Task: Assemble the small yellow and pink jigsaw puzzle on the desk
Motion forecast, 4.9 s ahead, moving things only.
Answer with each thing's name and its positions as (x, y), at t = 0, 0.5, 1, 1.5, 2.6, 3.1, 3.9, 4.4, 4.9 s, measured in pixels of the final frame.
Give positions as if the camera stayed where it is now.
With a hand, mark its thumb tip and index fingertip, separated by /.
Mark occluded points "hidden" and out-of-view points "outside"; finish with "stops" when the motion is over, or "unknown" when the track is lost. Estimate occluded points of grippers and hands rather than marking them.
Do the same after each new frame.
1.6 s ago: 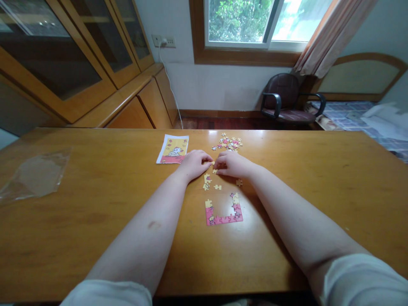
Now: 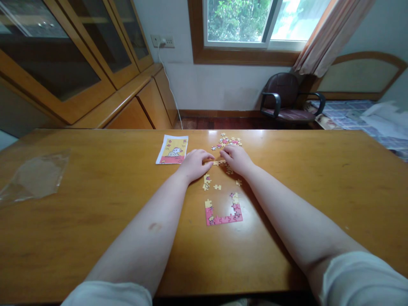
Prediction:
yellow puzzle piece: (239, 183) (239, 183) (239, 183) (239, 183) (239, 183) (239, 183) (238, 183) (235, 187) (223, 184)
right hand: (220, 152)/(222, 158) (221, 153)/(224, 162) (220, 154)/(223, 162) (220, 154)/(224, 163) (224, 149)/(227, 160) (223, 149)/(227, 161) (239, 186)/(240, 178) (238, 192)/(237, 185) (226, 187)/(227, 185)

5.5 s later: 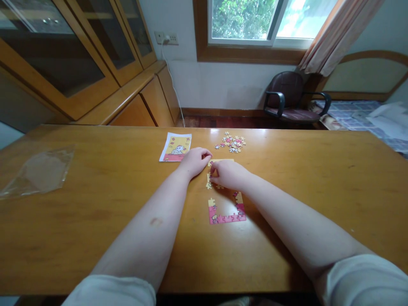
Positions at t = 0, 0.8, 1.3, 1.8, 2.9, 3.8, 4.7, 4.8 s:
yellow puzzle piece with dark marking: (209, 185) (209, 185) (209, 185) (209, 185) (209, 177) (211, 182) (214, 179) (214, 178)
right hand: (212, 179)/(212, 175) (214, 171)/(214, 168) (226, 178)/(225, 173) (226, 185)/(224, 180) (212, 180)/(210, 176) (216, 186)/(212, 182) (216, 180)/(218, 175) (217, 180)/(218, 176)

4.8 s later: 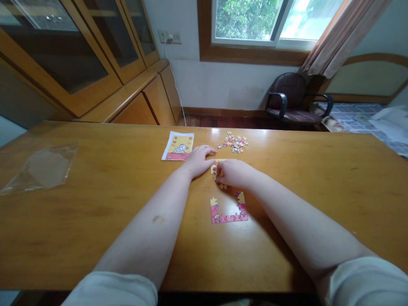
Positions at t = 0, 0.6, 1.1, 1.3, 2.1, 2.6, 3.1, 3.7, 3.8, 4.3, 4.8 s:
yellow puzzle border section: (221, 160) (221, 160) (221, 160) (221, 160) (221, 160) (221, 160) (221, 160) (221, 160) (221, 160) (229, 160) (229, 163)
right hand: (219, 180)/(220, 176) (217, 178)/(218, 173) (219, 180)/(218, 179) (218, 179)/(217, 177) (217, 175)/(215, 173) (219, 172)/(215, 173) (221, 170)/(217, 173) (244, 135)/(239, 134) (247, 137)/(245, 141) (237, 176)/(233, 165) (237, 177)/(231, 173)

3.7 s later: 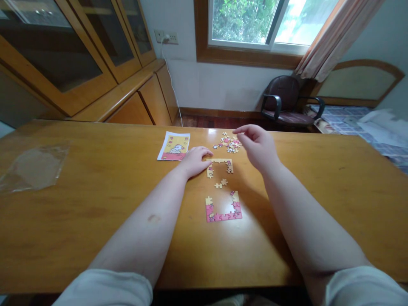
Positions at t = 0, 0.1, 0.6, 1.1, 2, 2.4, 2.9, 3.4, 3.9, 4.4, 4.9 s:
yellow puzzle border section: (222, 161) (222, 161) (222, 161) (222, 164) (223, 164) (223, 164) (223, 164) (223, 164) (223, 164) (223, 167) (223, 169)
yellow puzzle piece with pink patch: (210, 168) (210, 168) (209, 169) (208, 172) (209, 174) (209, 174) (209, 174) (208, 175) (208, 177) (208, 178) (207, 180)
yellow puzzle piece with dark marking: (210, 174) (210, 174) (209, 174) (207, 177) (208, 179) (208, 179) (208, 179) (208, 179) (207, 180) (206, 183) (206, 185)
yellow puzzle piece: (224, 182) (224, 182) (224, 182) (224, 182) (229, 182) (232, 184) (233, 185) (234, 184) (233, 185) stops
left hand: (210, 162)/(212, 157) (210, 162)/(212, 157) (211, 162)/(212, 160) (211, 162)/(212, 162) (210, 162)/(211, 161) (212, 164)/(212, 160) (214, 165)/(217, 159) (216, 165)/(218, 160) (215, 166)/(219, 163) (215, 167)/(219, 166) (216, 170)/(220, 169)
right hand: (238, 136)/(233, 135) (241, 138)/(239, 142) (232, 176)/(228, 165) (232, 177)/(226, 173) (234, 177)/(226, 179) (237, 180)/(229, 182) (236, 187)/(234, 185) (235, 184)/(236, 184) (233, 187)/(232, 184) stops

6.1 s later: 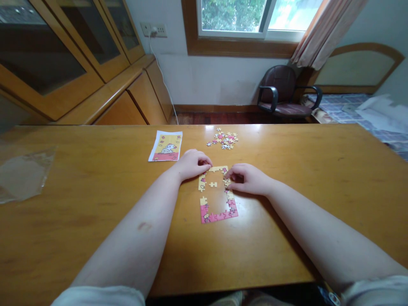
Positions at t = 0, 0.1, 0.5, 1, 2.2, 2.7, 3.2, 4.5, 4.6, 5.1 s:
yellow puzzle piece: (214, 184) (214, 184) (214, 184) (214, 184) (214, 186) (216, 193) (216, 193) (204, 194) stops
left hand: (210, 167)/(211, 168) (210, 166)/(211, 168) (210, 166)/(211, 169) (210, 166)/(211, 168) (203, 168)/(213, 164) (202, 176)/(217, 162) (203, 181)/(218, 162) (207, 172)/(218, 159) (207, 172)/(218, 159) unknown
right hand: (229, 187)/(227, 181) (228, 191)/(227, 181) (229, 186)/(229, 182) (230, 183)/(230, 187) (218, 189)/(214, 188) (217, 195)/(218, 192) (220, 195)/(218, 197) (206, 193)/(206, 193) (207, 193)/(205, 195) (204, 201)/(206, 197)

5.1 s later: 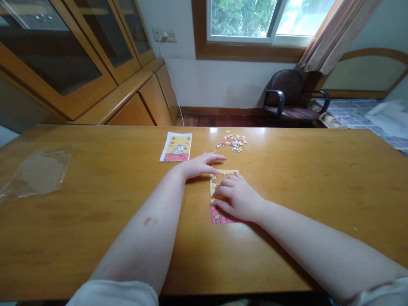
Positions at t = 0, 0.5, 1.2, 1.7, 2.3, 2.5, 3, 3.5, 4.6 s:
right hand: (214, 202)/(216, 198) (212, 215)/(214, 200) (213, 219)/(215, 202) (211, 211)/(216, 196) (210, 208)/(215, 198) (214, 201)/(216, 199) (208, 219)/(205, 191) (225, 179)/(222, 162) (241, 157)/(238, 153)

